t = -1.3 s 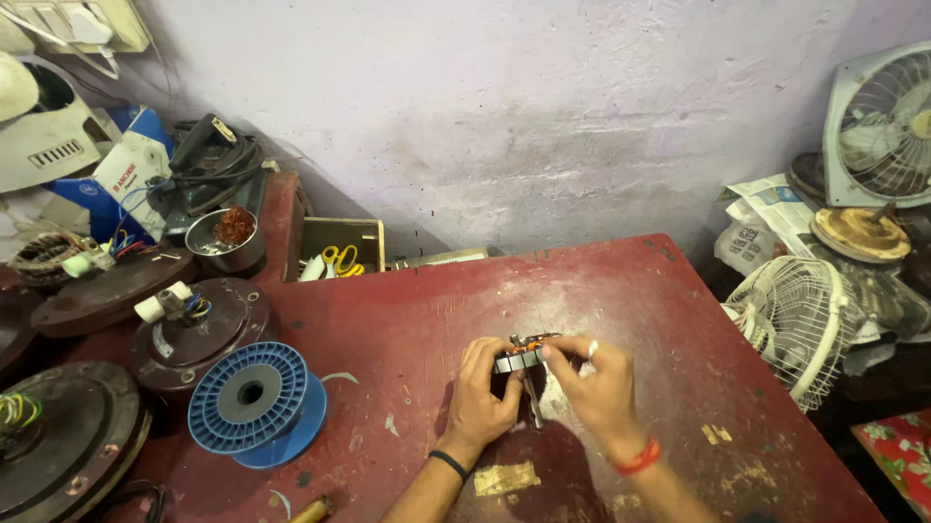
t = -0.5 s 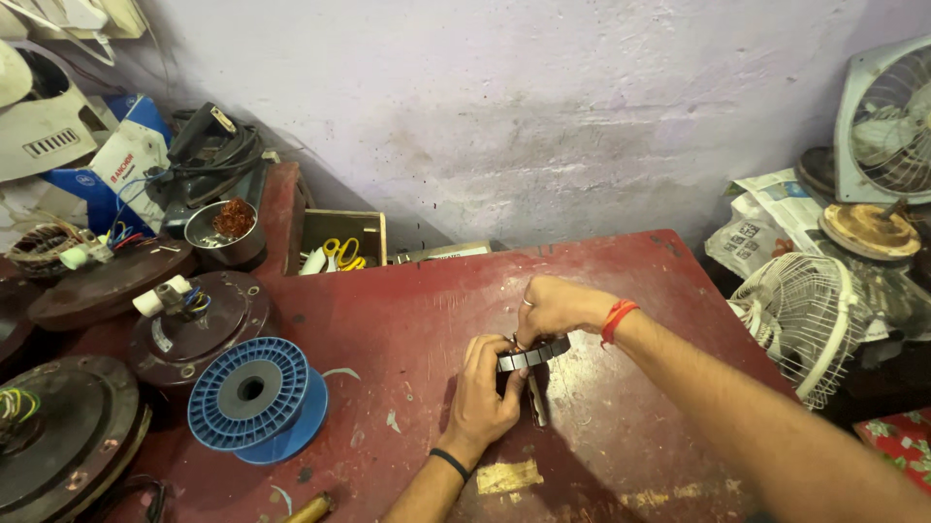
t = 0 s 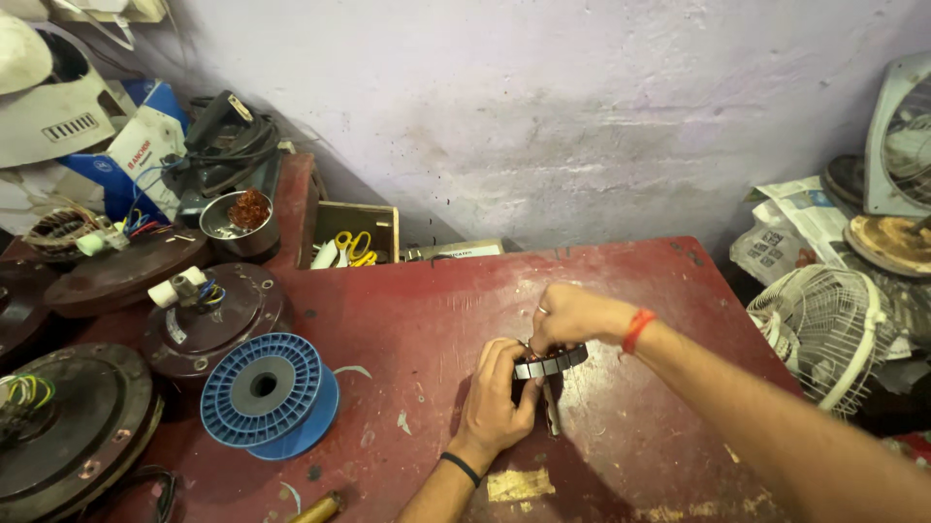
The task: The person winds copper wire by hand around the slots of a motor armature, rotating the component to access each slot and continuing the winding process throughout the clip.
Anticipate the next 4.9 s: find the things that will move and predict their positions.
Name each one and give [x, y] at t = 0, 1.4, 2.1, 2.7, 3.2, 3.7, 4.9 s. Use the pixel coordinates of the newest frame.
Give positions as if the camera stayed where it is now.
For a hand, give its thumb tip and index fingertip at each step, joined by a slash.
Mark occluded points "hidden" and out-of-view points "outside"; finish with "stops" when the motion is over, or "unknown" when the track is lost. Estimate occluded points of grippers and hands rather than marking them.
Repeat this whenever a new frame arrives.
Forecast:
right hand: [538, 346]/[542, 348] [553, 359]/[556, 351] [562, 370]/[564, 359] [555, 386]/[557, 380] [558, 391]/[561, 387] [559, 401]/[563, 398] [566, 441]/[562, 429]

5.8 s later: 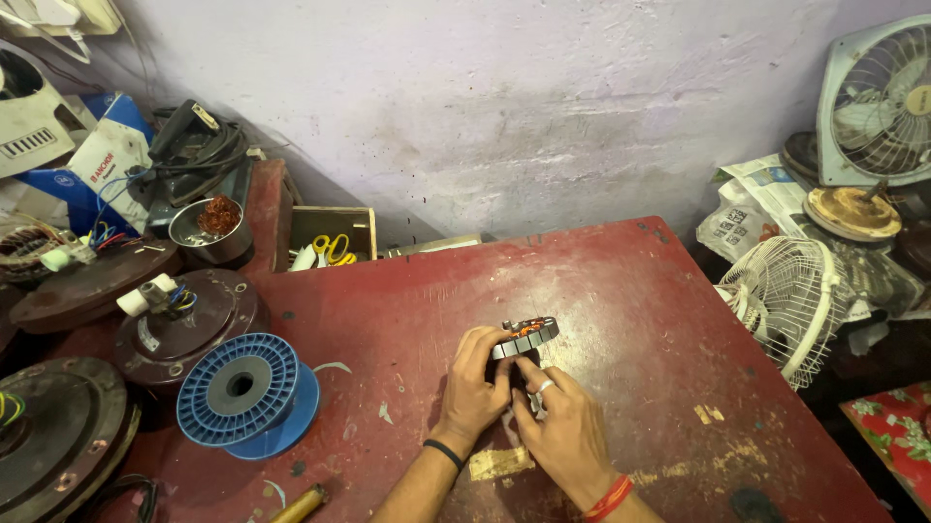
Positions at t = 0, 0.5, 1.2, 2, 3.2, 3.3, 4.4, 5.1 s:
motor armature with copper windings and steel shaft: [522, 340] [521, 340] [529, 348] [528, 346] [523, 341] [521, 337] [500, 349] [514, 345]
left hand: [505, 361]/[504, 333] [509, 355]/[503, 334] [517, 365]/[511, 340] [517, 365]/[510, 339] [511, 354]/[496, 338] [511, 343]/[501, 325] [499, 323]/[493, 316] [522, 334]/[505, 311]
right hand: [517, 393]/[520, 357] [524, 402]/[539, 393] [549, 480]/[543, 437] [539, 429]/[537, 370] [544, 332]/[527, 326] [540, 329]/[526, 324] [516, 356]/[515, 354] [533, 388]/[529, 388]

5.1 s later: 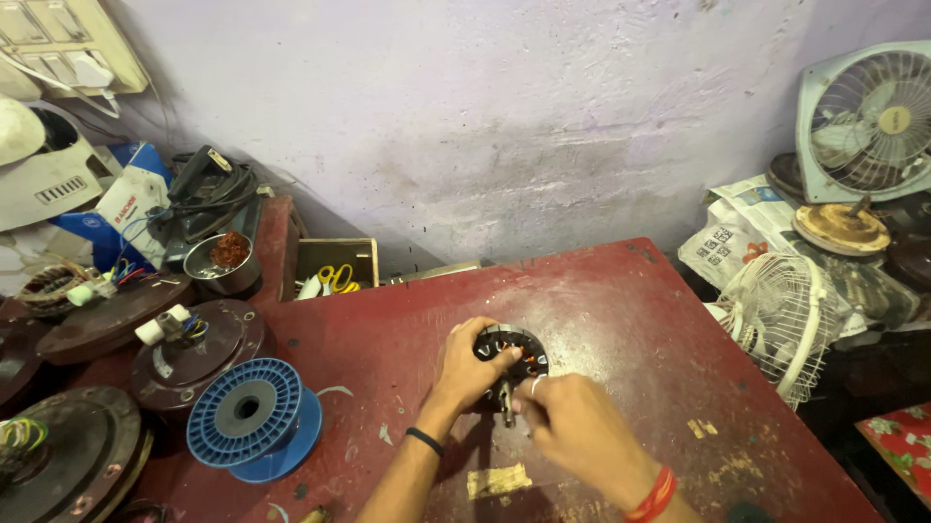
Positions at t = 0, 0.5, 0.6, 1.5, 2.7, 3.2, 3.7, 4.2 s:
motor armature with copper windings and steel shaft: [508, 365] [511, 369] [512, 369] [509, 368] [508, 371] [502, 367] [505, 370] [505, 395]
left hand: [516, 354]/[499, 331] [520, 366]/[513, 341] [528, 369]/[507, 339] [507, 357]/[502, 336] [494, 362]/[500, 350] [494, 336]/[496, 333] [496, 338]/[499, 326] [490, 356]/[498, 344]
right hand: [524, 404]/[520, 405] [524, 327]/[524, 327] [522, 328]/[524, 329] [542, 361]/[542, 358] [530, 400]/[531, 398] [527, 386]/[526, 390] [532, 415]/[528, 421] [540, 410]/[542, 397]

